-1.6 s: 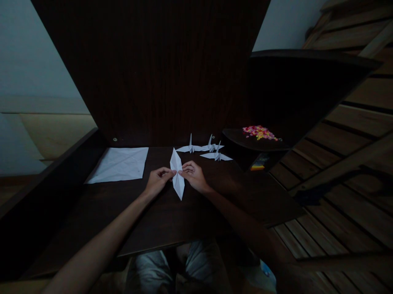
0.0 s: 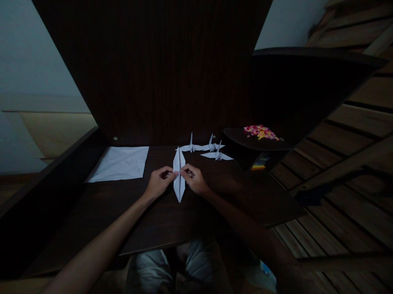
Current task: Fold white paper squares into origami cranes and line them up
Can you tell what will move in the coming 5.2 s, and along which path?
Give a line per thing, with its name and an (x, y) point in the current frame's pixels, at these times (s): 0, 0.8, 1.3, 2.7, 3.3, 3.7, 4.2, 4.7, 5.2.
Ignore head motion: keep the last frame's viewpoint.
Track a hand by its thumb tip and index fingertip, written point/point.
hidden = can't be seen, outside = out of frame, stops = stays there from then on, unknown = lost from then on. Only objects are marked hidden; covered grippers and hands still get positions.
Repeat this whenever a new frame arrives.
partly folded white origami paper: (179, 175) (179, 175) (178, 173) (178, 176) (177, 176) (177, 178) (179, 182) (178, 187) (179, 193)
left hand: (178, 174)/(176, 176) (178, 173)/(177, 175) (176, 170)/(175, 174) (176, 173)/(176, 172) (179, 175)/(172, 174) (178, 171)/(177, 173) (179, 172)/(177, 177) (181, 175)/(180, 178) (183, 179)/(185, 179)
right hand: (180, 172)/(181, 176) (182, 171)/(187, 164) (183, 168)/(184, 169) (180, 172)/(183, 171) (180, 171)/(184, 169) (181, 171)/(187, 165) (180, 172)/(186, 167) (180, 171)/(186, 165) (180, 171)/(187, 164)

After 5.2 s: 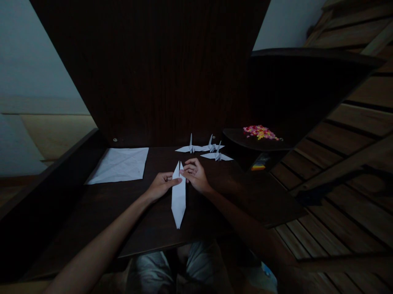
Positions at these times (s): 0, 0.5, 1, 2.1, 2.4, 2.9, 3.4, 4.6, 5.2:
partly folded white origami paper: (179, 194) (178, 201) (176, 181) (178, 174) (178, 174) (179, 174) (179, 176) (178, 182) (179, 183)
left hand: (183, 180)/(185, 180) (185, 192)/(185, 188) (178, 174)/(177, 174) (173, 175)/(174, 167) (175, 176)/(175, 167) (177, 176)/(175, 168) (176, 172)/(174, 170) (177, 172)/(175, 178) (176, 172)/(176, 178)
right hand: (180, 172)/(187, 165) (183, 169)/(190, 163) (177, 178)/(181, 168) (185, 171)/(181, 170) (185, 172)/(182, 170) (185, 174)/(182, 170) (181, 171)/(183, 170) (180, 172)/(180, 174) (182, 171)/(181, 175)

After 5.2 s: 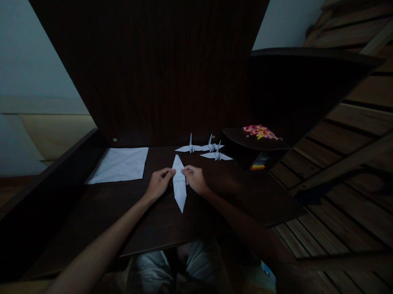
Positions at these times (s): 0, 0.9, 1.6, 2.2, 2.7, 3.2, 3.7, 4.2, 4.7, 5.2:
partly folded white origami paper: (179, 183) (176, 176) (178, 178) (175, 172) (178, 174) (178, 177) (177, 176) (177, 172) (177, 162) (176, 166)
left hand: (176, 171)/(176, 177) (170, 167)/(165, 162) (177, 172)/(181, 165) (172, 168)/(180, 166) (179, 174)/(179, 171) (177, 171)/(177, 174) (175, 170)/(170, 166) (171, 175)/(173, 169) (177, 172)/(175, 171) (177, 171)/(176, 173)
right hand: (182, 170)/(181, 174) (177, 175)/(178, 174) (181, 170)/(178, 171) (181, 171)/(182, 167) (181, 170)/(185, 164) (181, 171)/(182, 167) (185, 170)/(180, 171) (181, 176)/(180, 169) (181, 171)/(182, 170) (179, 173)/(183, 166)

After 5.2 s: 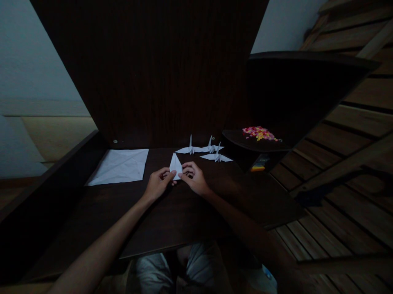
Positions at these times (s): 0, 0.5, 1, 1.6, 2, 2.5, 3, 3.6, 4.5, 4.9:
partly folded white origami paper: (176, 167) (176, 169) (178, 173) (179, 172) (181, 174) (179, 176) (177, 182) (173, 177) (177, 173) (173, 171)
left hand: (177, 172)/(176, 175) (175, 172)/(173, 163) (175, 173)/(177, 167) (177, 172)/(178, 167) (180, 174)/(180, 168) (179, 172)/(179, 167) (179, 172)/(178, 171) (173, 167)/(171, 166) (177, 174)/(174, 170) (173, 170)/(171, 171)
right hand: (179, 174)/(183, 167) (181, 172)/(179, 165) (182, 172)/(178, 166) (182, 169)/(179, 166) (183, 169)/(182, 169) (182, 171)/(181, 170) (180, 173)/(178, 175) (177, 177)/(177, 178) (181, 172)/(181, 175) (176, 178)/(178, 181)

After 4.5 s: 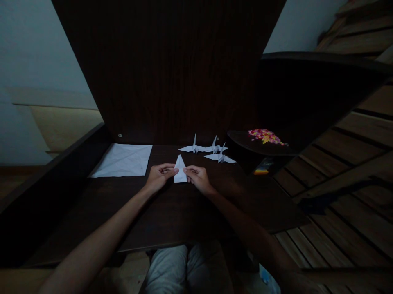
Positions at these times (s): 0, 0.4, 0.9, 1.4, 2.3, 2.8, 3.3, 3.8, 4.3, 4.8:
left hand: (180, 171)/(177, 167) (176, 167)/(174, 168) (176, 167)/(175, 167) (179, 173)/(179, 174) (176, 171)/(177, 173) (177, 175)/(176, 171) (174, 169)/(170, 164) (175, 172)/(174, 176) (174, 172)/(175, 170) (174, 170)/(174, 168)
right hand: (184, 170)/(183, 173) (179, 176)/(181, 179) (180, 175)/(182, 176) (182, 167)/(183, 167) (181, 171)/(182, 168) (183, 165)/(184, 168) (181, 167)/(182, 168) (179, 170)/(181, 170) stops

